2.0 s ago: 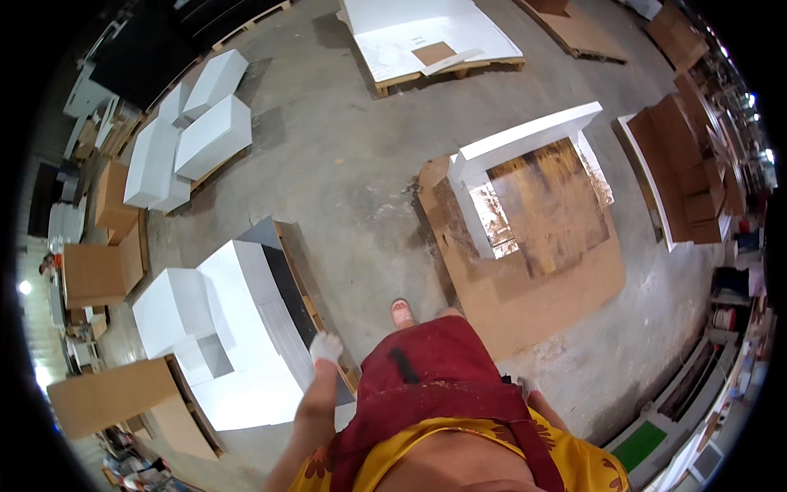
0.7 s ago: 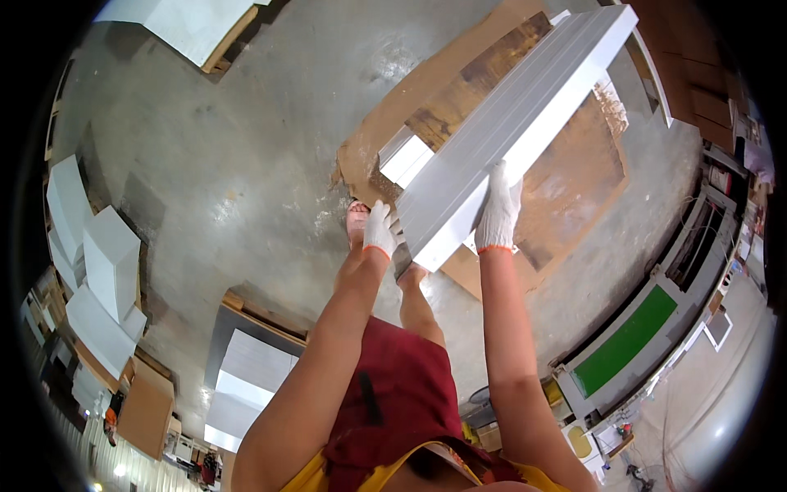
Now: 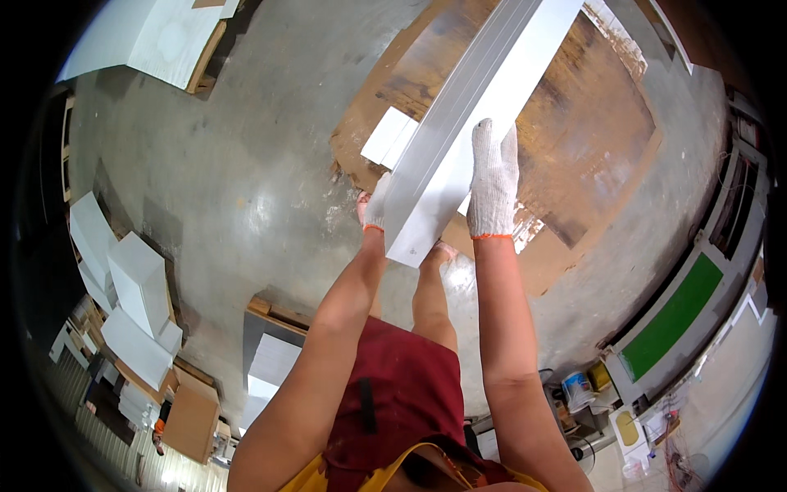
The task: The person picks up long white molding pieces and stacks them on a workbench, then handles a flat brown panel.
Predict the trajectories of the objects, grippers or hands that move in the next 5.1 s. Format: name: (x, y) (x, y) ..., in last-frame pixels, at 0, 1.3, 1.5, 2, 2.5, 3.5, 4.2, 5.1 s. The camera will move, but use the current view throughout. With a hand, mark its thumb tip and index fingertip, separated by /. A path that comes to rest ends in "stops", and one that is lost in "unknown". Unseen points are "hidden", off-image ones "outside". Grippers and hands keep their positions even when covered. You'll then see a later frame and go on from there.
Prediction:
bundle of long white molding strips: (487, 108) (550, 166) (547, 164) (544, 160) (545, 161) (535, 177) (555, 150) (555, 141)
bundle of long white molding strips: (455, 96) (477, 112) stops
left hand: (387, 184)/(394, 178) (438, 234)/(436, 224) (446, 233)/(451, 224) (454, 247)/(448, 225) (445, 229)/(444, 218) (445, 231)/(450, 225) (443, 226)/(472, 223) (444, 226)/(470, 226)
right hand: (489, 126)/(497, 110) (535, 202)/(513, 186) (533, 200)/(508, 186) (516, 199)/(502, 204) (526, 212)/(532, 205) (504, 237)/(508, 225) (538, 185)/(574, 180) (555, 101)/(596, 98)

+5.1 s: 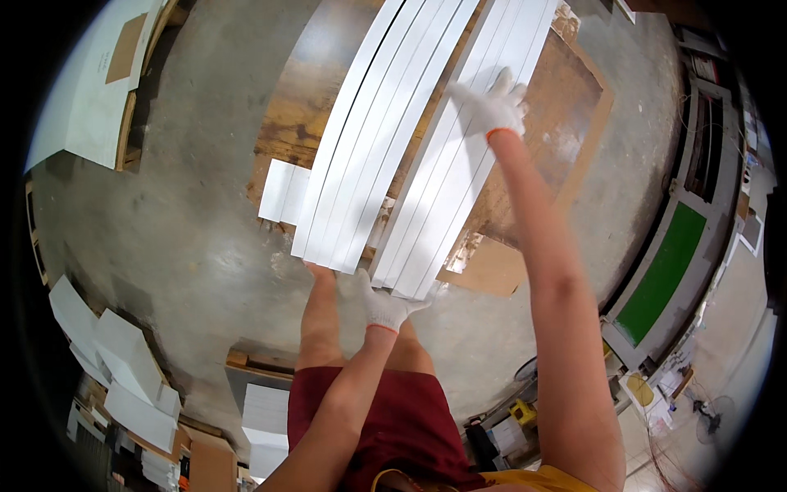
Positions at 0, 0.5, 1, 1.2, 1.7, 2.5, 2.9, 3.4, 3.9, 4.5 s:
bundle of long white molding strips: (464, 141) (452, 159) (442, 174) (440, 174) (433, 172) (430, 199) (442, 240) (432, 321) (339, 314) (332, 212)
left hand: (361, 269)/(396, 257) (369, 273)/(392, 259) (326, 310)/(349, 299) (322, 311)/(344, 297) (314, 319)/(340, 300) (316, 316)/(342, 298) (314, 345)/(333, 329) (239, 356)/(259, 346) (124, 262)/(136, 259) (184, 103)/(196, 114)
right hand: (458, 91)/(513, 72) (466, 62)/(519, 52) (450, 124)/(501, 108) (508, 50)/(543, 33) outside (522, 9)/(523, 14) (555, 64)/(549, 70) (595, 227)/(587, 223) (537, 291)/(528, 285) (532, 262)/(516, 259)

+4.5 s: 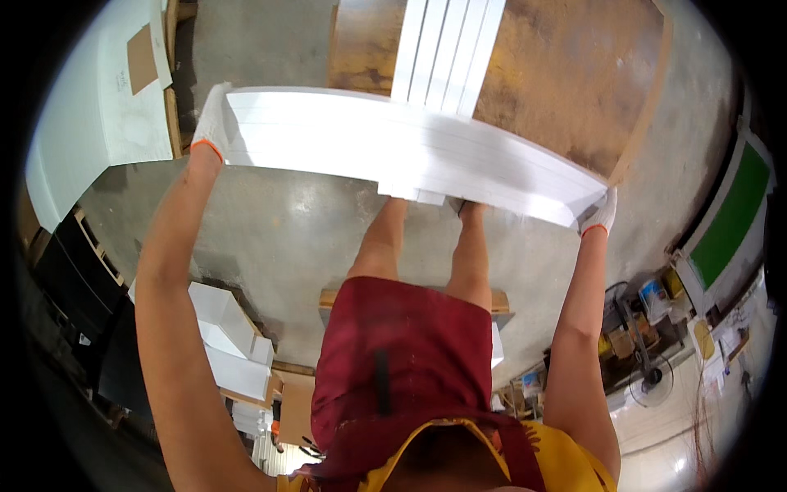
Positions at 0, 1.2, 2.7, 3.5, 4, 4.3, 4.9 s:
bundle of long white molding strips: (418, 150) (424, 160) (428, 160) (416, 167) (420, 162) (424, 169) (424, 161)
left hand: (232, 83)/(248, 88) (220, 111)/(237, 121) (215, 112)/(229, 112) (215, 102)/(227, 105) (216, 102)/(229, 106) (221, 109)/(235, 111) (223, 100)/(235, 104)
right hand: (615, 188)/(599, 184) (612, 180)/(595, 178) (612, 183)/(591, 178) (603, 201)/(583, 200) (606, 200)/(584, 192) (608, 201)/(592, 191) (610, 192)/(587, 190)

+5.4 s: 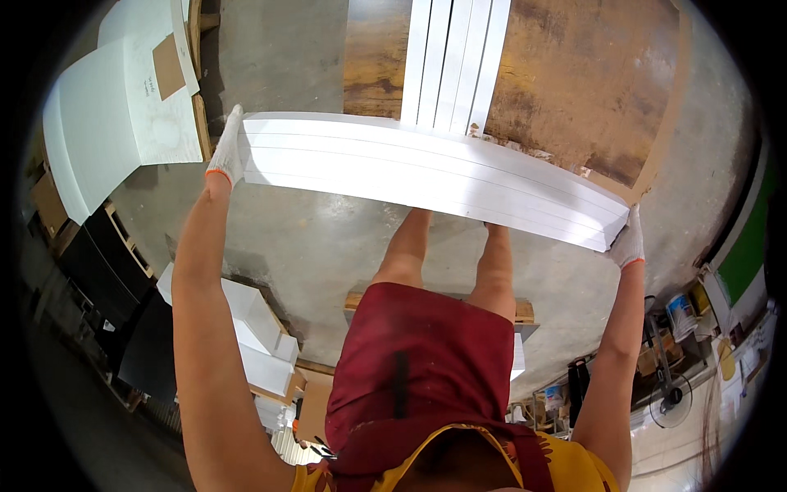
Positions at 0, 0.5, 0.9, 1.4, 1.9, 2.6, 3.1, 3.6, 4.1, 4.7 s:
bundle of long white molding strips: (433, 170) (438, 170) (458, 175) (458, 199) (447, 177) (428, 188) (440, 174) (443, 178) (447, 297) (541, 374)
left hand: (235, 113)/(251, 117) (241, 111)/(257, 110) (242, 114)/(253, 115) (219, 130)/(230, 130) (236, 113)/(245, 115) (228, 130)/(238, 129) (241, 114)/(255, 115) (241, 122)/(254, 123) (250, 258)/(262, 253) (321, 333)/(333, 320)
right hand: (634, 205)/(609, 200) (632, 207)/(613, 198) (632, 201)/(612, 196) (639, 225)/(621, 216) (629, 203)/(606, 197) (635, 222)/(616, 213) (628, 211)/(607, 205) (624, 208)/(606, 201) (622, 273)/(605, 264) (667, 349)/(656, 339)

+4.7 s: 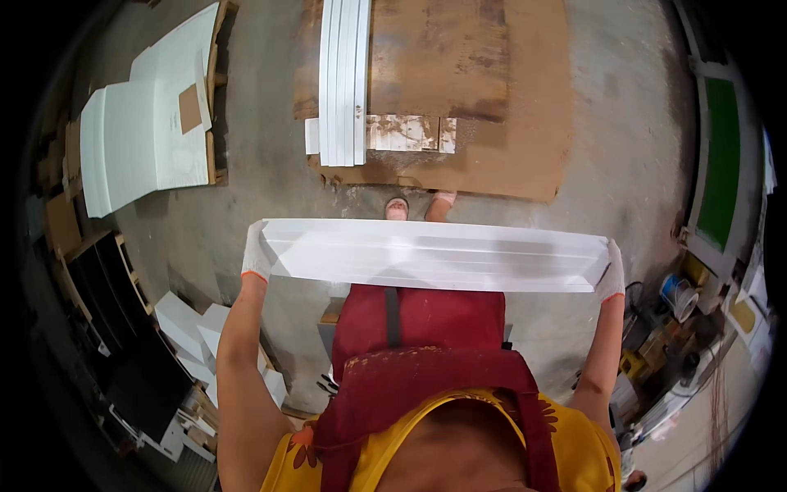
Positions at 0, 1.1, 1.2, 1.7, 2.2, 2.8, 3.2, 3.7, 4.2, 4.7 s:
bundle of long white molding strips: (437, 255) (576, 326) (593, 328) (667, 297) (702, 297) (733, 281) (747, 280) (753, 274) stops
left hand: (261, 222)/(271, 221) (510, 159)/(504, 162) (542, 165)/(534, 174) (644, 150)/(638, 161) (710, 178)/(701, 183) (725, 197)/(717, 200) (745, 222)/(737, 225) (751, 262)/(745, 262) (758, 270)/(751, 272) (757, 262)/(756, 266)
right hand: (611, 242)/(594, 239) (612, 372)/(603, 362) (625, 368)/(617, 358) (679, 352)/(671, 344) (704, 342)/(698, 335) (744, 314)/(738, 308) (757, 299)/(752, 296) (760, 276)/(758, 273) (750, 289)/(746, 290) (745, 286)/(748, 285)

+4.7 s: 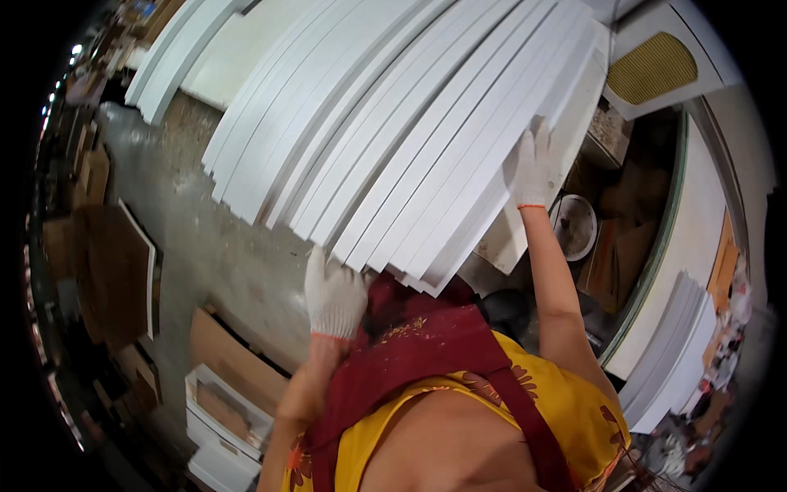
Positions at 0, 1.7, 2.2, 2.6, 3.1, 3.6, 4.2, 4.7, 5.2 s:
left hand: (317, 257)/(340, 247) (287, 443)/(282, 436) (333, 464)/(334, 463) outside outside outside outside/(281, 490) (288, 485)/(289, 481) (283, 484)/(284, 482)
right hand: (520, 145)/(527, 124) (291, 269)/(293, 265) (254, 401)/(254, 400) (289, 400)/(290, 395) (291, 433)/(291, 429) (285, 452)/(288, 450) (268, 437)/(272, 437) (227, 432)/(231, 430) (269, 463)/(271, 463)

